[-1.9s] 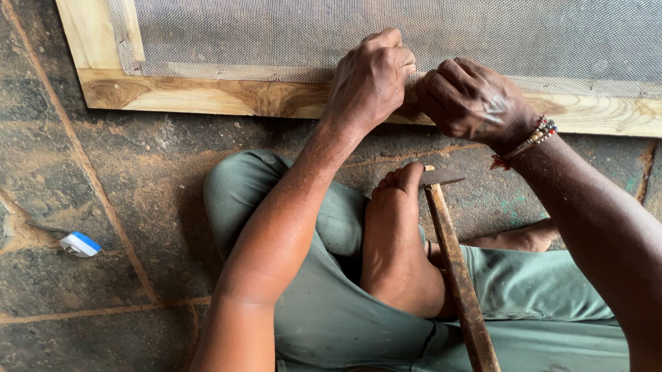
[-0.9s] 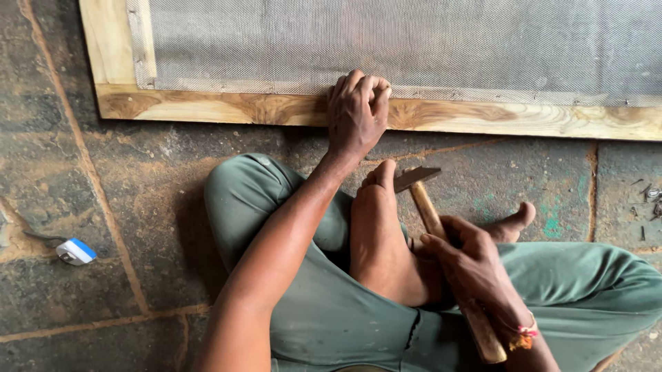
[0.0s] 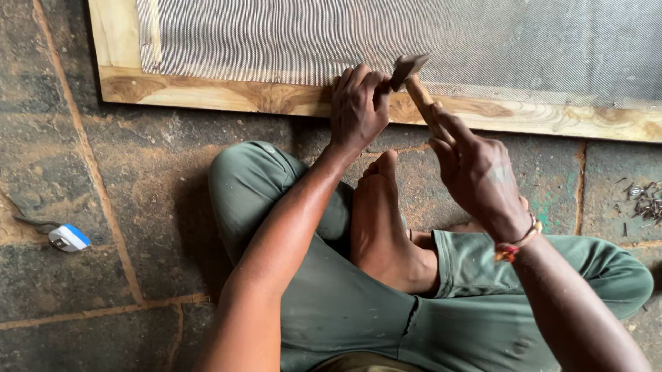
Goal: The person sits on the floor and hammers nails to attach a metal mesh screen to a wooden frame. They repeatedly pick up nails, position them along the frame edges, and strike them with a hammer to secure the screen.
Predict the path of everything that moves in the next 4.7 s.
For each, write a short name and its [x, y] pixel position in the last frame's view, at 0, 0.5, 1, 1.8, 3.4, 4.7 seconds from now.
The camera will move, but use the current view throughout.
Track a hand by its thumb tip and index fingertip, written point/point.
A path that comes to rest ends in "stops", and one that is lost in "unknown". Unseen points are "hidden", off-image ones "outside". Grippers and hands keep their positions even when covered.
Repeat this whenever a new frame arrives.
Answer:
wooden-handled hammer: [434, 122] [451, 123] [436, 119] [444, 119] [446, 235] [446, 235]
wooden frame with metal mesh screen: [379, 56] [379, 56] [379, 56] [379, 56] [380, 40] [410, 42]
left hand: [387, 82]/[382, 84] [382, 78]/[381, 78] [345, 40]/[326, 6] [351, 42]/[332, 9] [187, 47]/[155, 48] [220, 61]/[205, 77]
right hand: [436, 137]/[441, 105] [443, 140]/[456, 106] [441, 134]/[445, 103] [453, 134]/[452, 99] [539, 218]/[537, 212] [612, 216]/[615, 215]

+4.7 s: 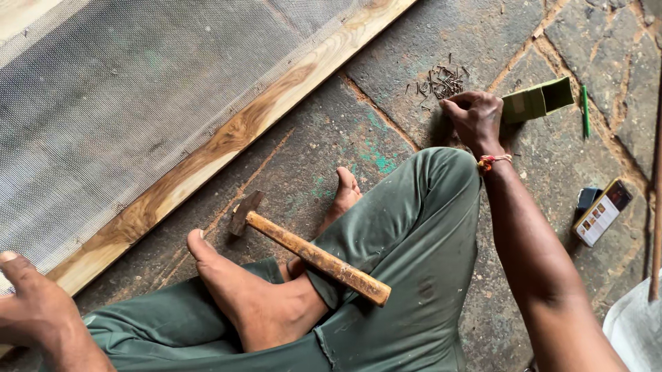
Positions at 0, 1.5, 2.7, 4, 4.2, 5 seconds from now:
wooden-handled hammer: [305, 251] [305, 251] [305, 251] [305, 251] [305, 251] [311, 239]
small metal nail: [442, 101] [382, 143] [155, 161] [172, 153] [174, 155] [169, 164]
left hand: [16, 263]/[22, 281] [191, 226]/[168, 212] [144, 159]/[149, 164] [158, 155]/[164, 164] [161, 155]/[166, 168] [162, 165]/[163, 170]
right hand: [447, 101]/[449, 99] [389, 150]/[386, 143] [172, 165]/[172, 155] [189, 164]/[183, 162] [189, 164]/[189, 163] [301, 243]/[301, 220]

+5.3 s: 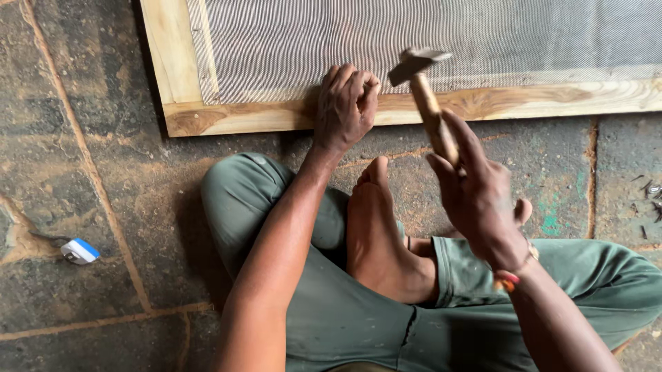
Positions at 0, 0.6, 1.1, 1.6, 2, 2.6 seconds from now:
wooden-handled hammer: [438, 129] [428, 121] [433, 113] [418, 122] [438, 116] [429, 129]
left hand: [372, 84]/[370, 87] [373, 86]/[368, 88] [331, 56]/[316, 32] [329, 53]/[306, 22] stops
right hand: [431, 161]/[449, 120] [424, 146]/[433, 110] [427, 140]/[443, 104] [425, 140]/[428, 109] [432, 144]/[437, 105] [429, 150]/[424, 119]

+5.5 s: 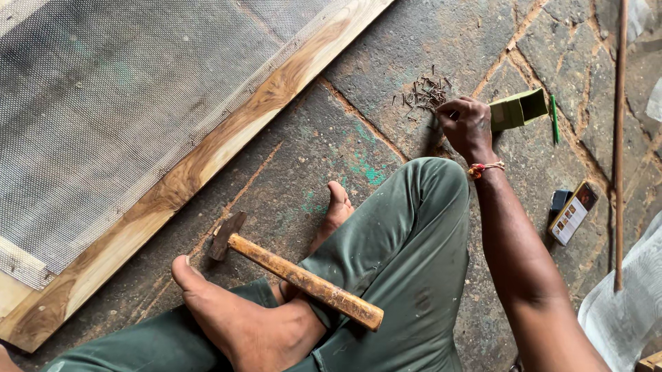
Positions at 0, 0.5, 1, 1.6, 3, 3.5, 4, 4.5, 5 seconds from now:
wooden-handled hammer: [292, 273] [292, 273] [292, 273] [292, 273] [292, 273] [292, 273] [292, 273] [292, 273] [285, 260]
wooden frame with metal mesh screen: [134, 124] [134, 124] [113, 120] [139, 147] stops
small metal nail: [435, 111] [433, 109] [439, 106] [239, 244] [95, 212] [103, 210] [115, 213] [119, 210] [116, 226]
right hand: [439, 109]/[437, 109] [434, 110]/[435, 109] [443, 108]/[449, 105] [260, 240]/[247, 238] [122, 213]/[124, 217] [126, 215]/[121, 218] [126, 216]/[121, 218] [184, 230]/[172, 218] [296, 257]/[287, 226]

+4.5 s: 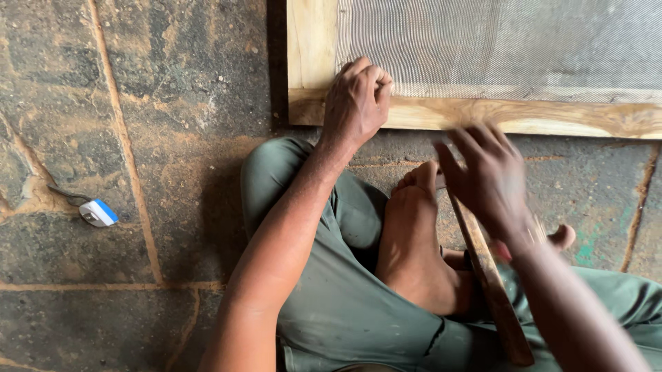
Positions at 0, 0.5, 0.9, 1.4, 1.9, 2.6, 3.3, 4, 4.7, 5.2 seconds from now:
wooden-handled hammer: [481, 258] [488, 246] [461, 161] [449, 152] [451, 151] [439, 143] [460, 132] [454, 144] [481, 243] [492, 254]
wooden frame with metal mesh screen: [476, 62] [476, 62] [476, 62] [476, 62] [476, 62] [476, 62] [476, 62] [476, 62] [526, 57] [460, 42]
left hand: [384, 85]/[379, 91] [388, 98]/[384, 100] [385, 94]/[382, 101] [383, 98]/[385, 101] [383, 104]/[384, 107] [299, 28]/[249, 31] [305, 27]/[249, 28] [306, 25]/[255, 26] [301, 23]/[258, 25] [449, 84]/[451, 36]
right hand: [438, 150]/[444, 134] [472, 247]/[484, 219] [454, 172]/[465, 135] [447, 162]/[448, 129] [451, 163]/[450, 133] [446, 166]/[445, 132] [455, 162]/[467, 131] [454, 154]/[454, 128] [466, 236]/[464, 202] [648, 253]/[661, 243]

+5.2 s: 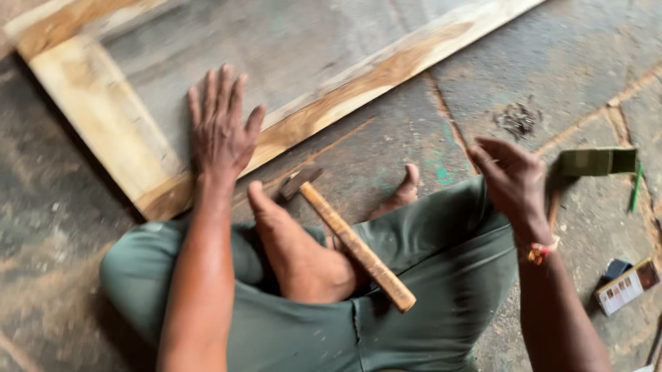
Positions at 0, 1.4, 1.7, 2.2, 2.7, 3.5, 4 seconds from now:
wooden frame with metal mesh screen: [253, 72] [329, 18] [329, 18] [329, 18] outside outside outside
left hand: [263, 107]/[241, 72] [251, 95]/[199, 59] [250, 103]/[213, 62] [281, 144]/[243, 81] [184, 88]/[110, 37] [240, 86]/[195, 62] [190, 96]/[160, 99]
right hand: [473, 151]/[479, 138] [475, 142]/[490, 134] [464, 147]/[479, 137] [469, 125]/[483, 114] [528, 40]/[582, 30] [423, 67]/[449, 68] [354, 35]/outside

